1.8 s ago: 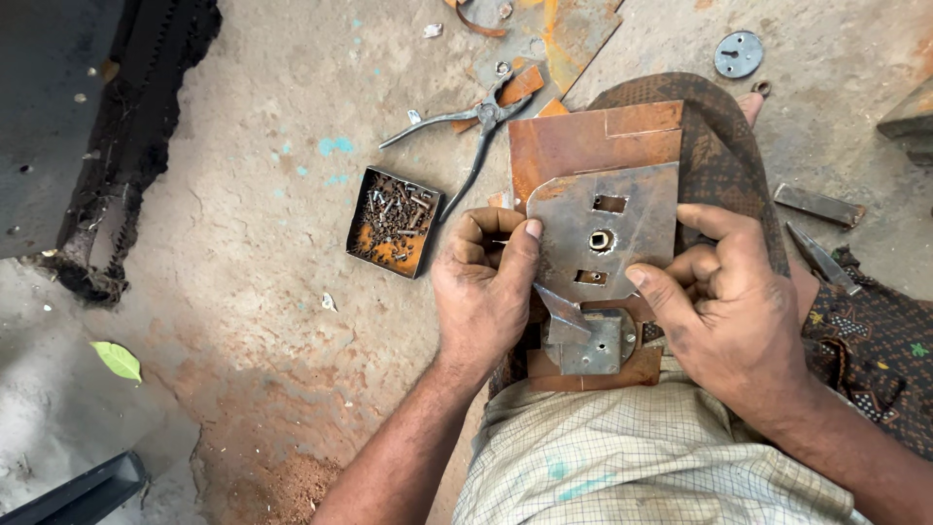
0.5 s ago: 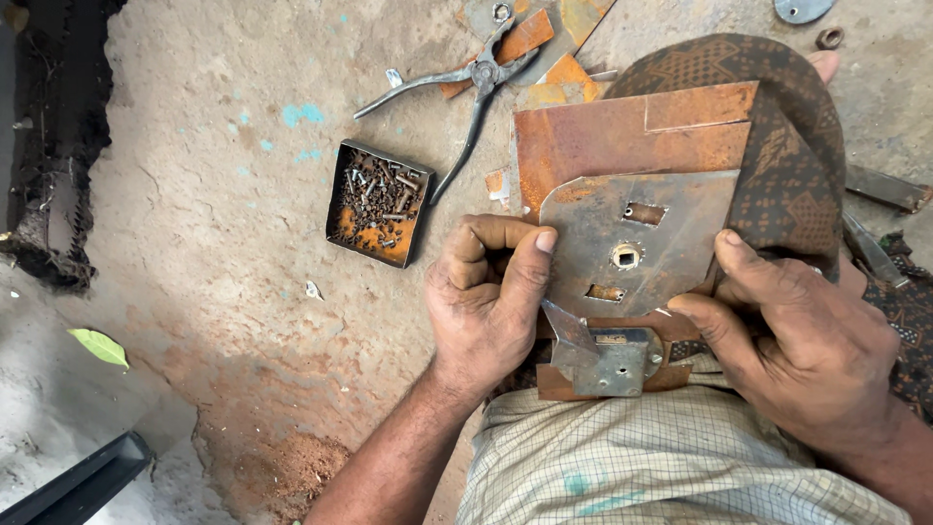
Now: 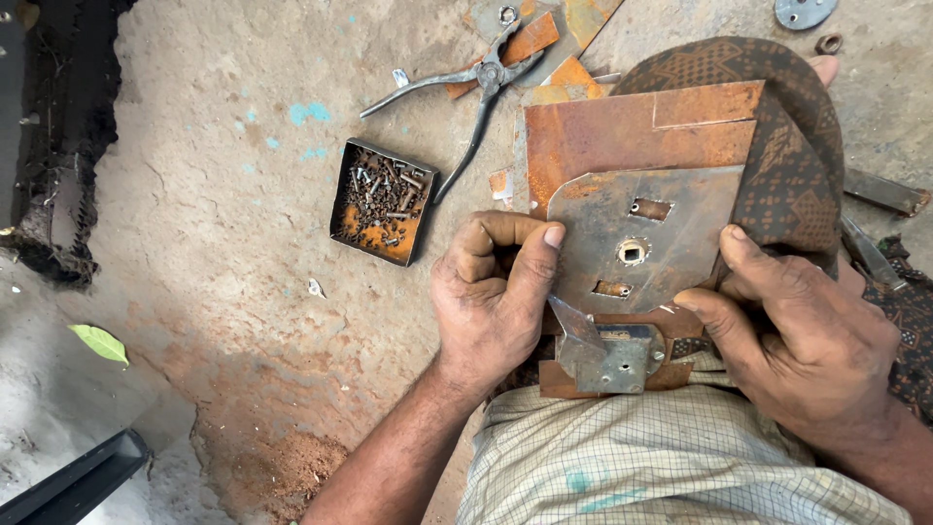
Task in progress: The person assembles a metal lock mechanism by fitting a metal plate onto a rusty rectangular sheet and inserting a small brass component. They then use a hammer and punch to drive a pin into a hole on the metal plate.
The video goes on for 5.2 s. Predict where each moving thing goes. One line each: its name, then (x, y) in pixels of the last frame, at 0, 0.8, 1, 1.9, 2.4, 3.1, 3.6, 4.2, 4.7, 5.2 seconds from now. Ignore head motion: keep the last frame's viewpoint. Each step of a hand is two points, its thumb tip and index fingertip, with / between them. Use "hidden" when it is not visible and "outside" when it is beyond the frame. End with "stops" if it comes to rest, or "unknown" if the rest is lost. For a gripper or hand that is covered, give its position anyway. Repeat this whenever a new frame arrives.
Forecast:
grey metal plate with cut-outs: (637, 245) (642, 247) (639, 250) (633, 238) (648, 255) (622, 278) (615, 272) (610, 260) (606, 253) (600, 250)
small brass component: (631, 252) (637, 255) (634, 258) (629, 244) (642, 262) (617, 285) (610, 279) (607, 265) (604, 260) (595, 254)
rusty rectangular sheet with lock case: (636, 166) (643, 165) (638, 168) (633, 154) (647, 166) (617, 182) (611, 177) (606, 162) (604, 155) (595, 147)
left hand: (552, 240)/(542, 241) (557, 242)/(546, 242) (552, 246)/(541, 246) (547, 231)/(540, 229) (553, 249)/(545, 246) (529, 255)/(528, 254) (522, 249)/(518, 250) (518, 240)/(514, 241) (513, 235)/(510, 237) (505, 229)/(503, 231)
right hand: (687, 309)/(726, 234) (693, 312)/(737, 240) (690, 317)/(735, 245) (684, 305)/(724, 234) (702, 319)/(750, 245) (678, 352)/(727, 277) (669, 346)/(715, 268) (669, 332)/(712, 256) (668, 327)/(710, 247) (660, 320)/(704, 243)

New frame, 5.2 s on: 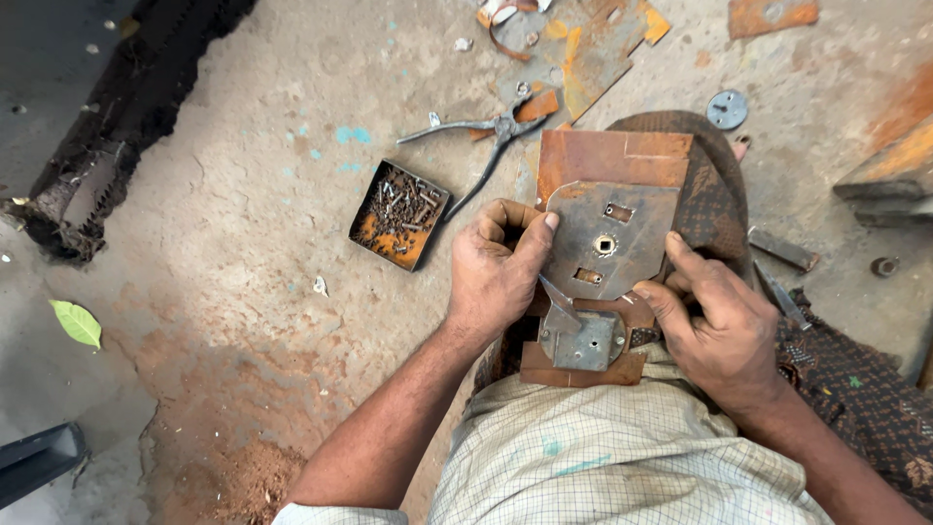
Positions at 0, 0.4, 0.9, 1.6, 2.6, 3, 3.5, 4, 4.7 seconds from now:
grey metal plate with cut-outs: (608, 242) (603, 238) (598, 239) (596, 242) (599, 243) (598, 243) (594, 240) (592, 237) (589, 234)
small brass component: (605, 245) (601, 242) (596, 243) (593, 246) (596, 248) (595, 247) (592, 245) (590, 241) (586, 238)
rusty rectangular sheet with lock case: (611, 178) (606, 175) (601, 178) (599, 180) (601, 181) (599, 181) (597, 178) (595, 175) (592, 169)
left hand: (551, 222)/(544, 228) (549, 218)/(540, 223) (542, 221)/(534, 226) (541, 223)/(534, 227) (542, 225)/(536, 230) (540, 225)/(534, 229) (538, 221)/(532, 228) (536, 219)/(530, 224) (533, 215)/(528, 222)

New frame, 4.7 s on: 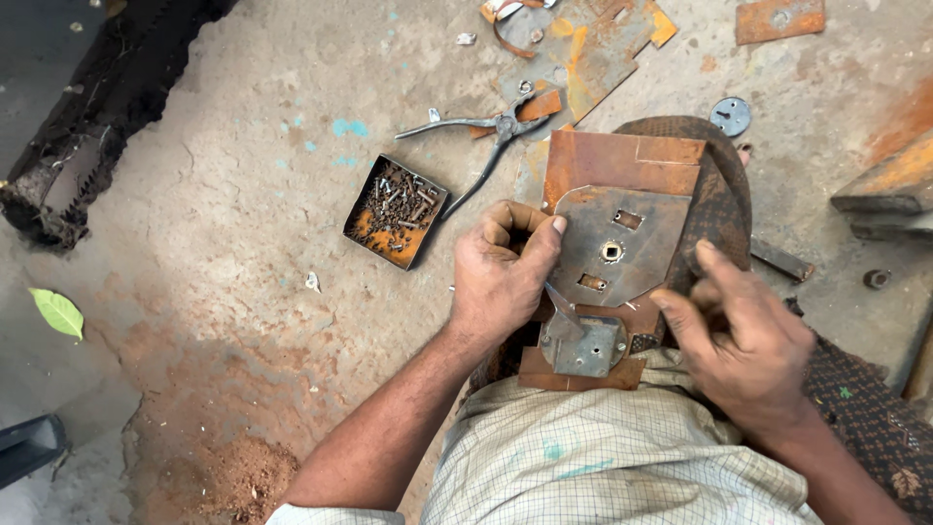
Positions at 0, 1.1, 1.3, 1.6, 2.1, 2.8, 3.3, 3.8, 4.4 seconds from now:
grey metal plate with cut-outs: (614, 248) (604, 238) (605, 236) (605, 234) (612, 236) (602, 236) (598, 235) (600, 234) (613, 237)
right hand: (656, 300)/(691, 244) (601, 261)/(619, 241) (599, 257)/(617, 237) (600, 258)/(615, 239) (690, 234)/(713, 213) (607, 259)/(612, 234) (608, 265)/(609, 236) (621, 268)/(611, 236) (693, 253)/(712, 221)

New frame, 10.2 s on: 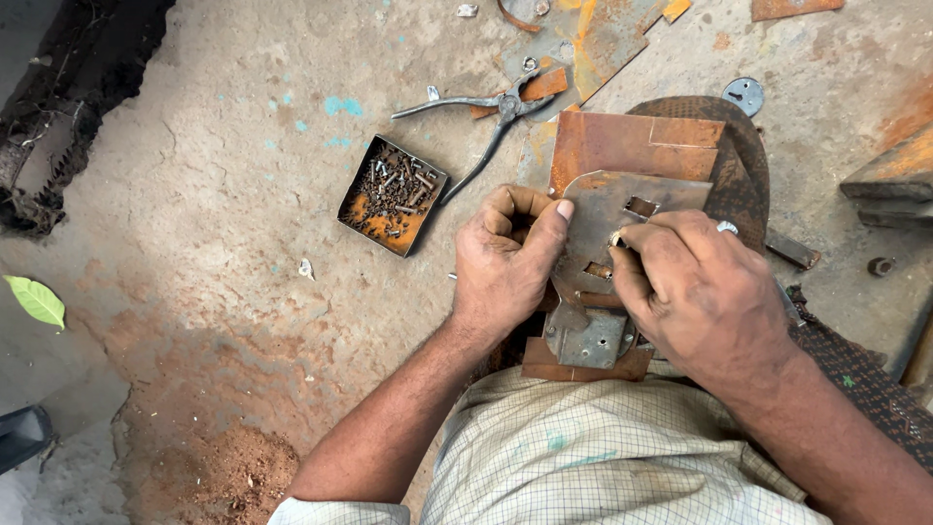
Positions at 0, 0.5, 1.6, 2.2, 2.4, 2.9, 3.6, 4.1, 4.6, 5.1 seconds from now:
grey metal plate with cut-outs: (620, 233) (790, 240) outside outside (899, 318) (877, 260) (853, 271) (821, 251) outside outside
small brass component: (618, 239) (785, 245) outside outside (920, 324) (856, 263) (825, 284) (799, 264) outside outside
rusty rectangular sheet with lock case: (631, 168) (621, 211) (605, 206) (605, 206) (605, 206) (605, 206) (605, 206) (605, 206) (605, 206) hidden
thin metal pin: hidden hidden hidden hidden hidden hidden hidden (841, 296) outside outside
left hand: (564, 211)/(554, 217) (543, 198)/(552, 194) outside outside outside/(913, 274) (866, 272)/(843, 206) (827, 294)/(789, 256) (806, 269)/(784, 204) outside outside
right hand: (616, 260)/(630, 236) (783, 261)/(825, 239) outside/(927, 349) outside/(864, 324) (915, 367)/(865, 319) (916, 367)/outside (810, 336)/(873, 282) (792, 330)/(874, 272) outside outside

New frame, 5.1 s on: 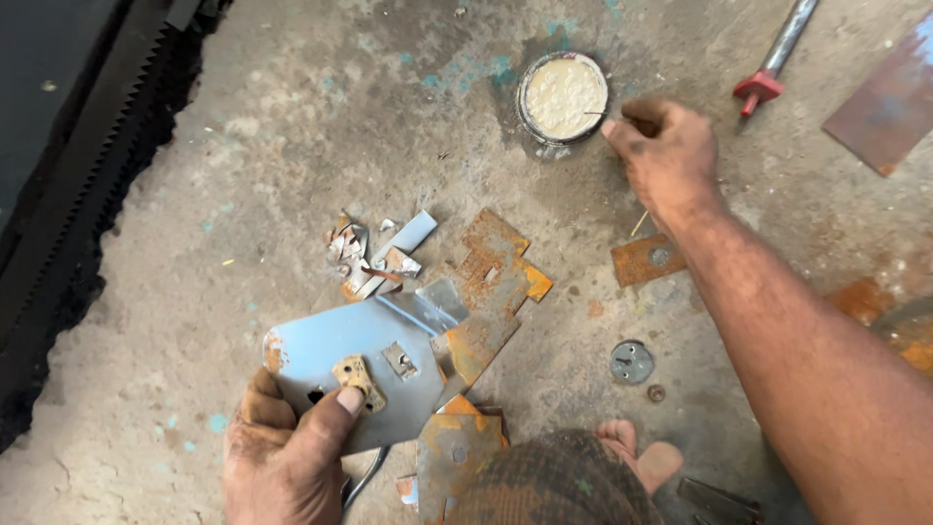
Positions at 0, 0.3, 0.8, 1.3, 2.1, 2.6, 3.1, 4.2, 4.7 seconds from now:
grey metal plate with cut-outs: (364, 372) (386, 365) (406, 375) (416, 374) (501, 317) (508, 319) (505, 320) (525, 313) (532, 318)
small brass component: (359, 385) (386, 377) (405, 386) (413, 388) (497, 327) (507, 330) (503, 330) (521, 327) (525, 331)
thin metal pin: (595, 114) (586, 115) (572, 116) (563, 120) (542, 232) (525, 329) (537, 350) (537, 361) (556, 335)
left hand: (344, 396)/(318, 349) (376, 387)/(353, 344) (396, 392)/(380, 351) (405, 395)/(387, 349) (495, 340)/(475, 311) (510, 347)/(474, 349) (495, 337)/(477, 312) (511, 340)/(492, 314) (521, 343)/(499, 332)
right hand: (611, 127)/(628, 104) (617, 118)/(620, 113) (589, 116)/(591, 113) (591, 120)/(587, 119) (584, 340)/(603, 323) (550, 361)/(557, 330) (552, 367)/(569, 355) (553, 387)/(562, 368) (569, 353)/(587, 331)

